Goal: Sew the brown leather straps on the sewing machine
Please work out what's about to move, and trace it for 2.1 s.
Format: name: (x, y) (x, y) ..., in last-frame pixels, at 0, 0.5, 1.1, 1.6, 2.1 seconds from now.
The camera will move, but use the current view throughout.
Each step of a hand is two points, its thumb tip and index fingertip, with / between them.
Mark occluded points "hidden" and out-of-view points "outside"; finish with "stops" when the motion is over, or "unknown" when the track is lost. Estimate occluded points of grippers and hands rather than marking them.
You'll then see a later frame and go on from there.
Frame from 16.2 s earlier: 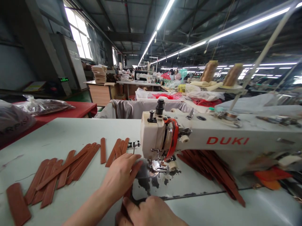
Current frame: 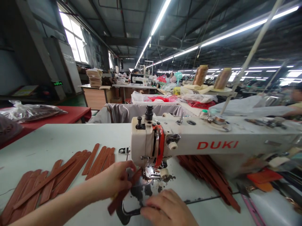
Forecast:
brown leather strap: (125, 190) (145, 193) (144, 191) (142, 172) hidden
left hand: (130, 185)/(136, 172) (136, 196)/(148, 187) (139, 188)/(150, 178) (137, 191)/(150, 179) (130, 175)/(139, 169)
right hand: (154, 212)/(144, 212) (146, 205)/(148, 212) (161, 165)/(157, 166) unknown

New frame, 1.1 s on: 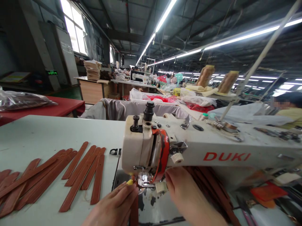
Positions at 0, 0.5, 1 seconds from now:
brown leather strap: (134, 206) (133, 180) hidden
left hand: (129, 201)/(142, 189) (126, 204)/(142, 189) (119, 184)/(130, 176)

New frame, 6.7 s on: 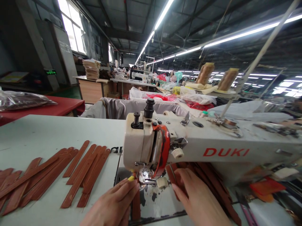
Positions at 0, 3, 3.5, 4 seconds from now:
brown leather strap: (136, 202) (111, 154) stops
brown leather strap: (172, 180) (134, 179) (134, 188) (134, 197)
left hand: (147, 203)/(153, 181) (122, 200)/(144, 186) (122, 161)/(126, 164) (122, 191)/(130, 180)

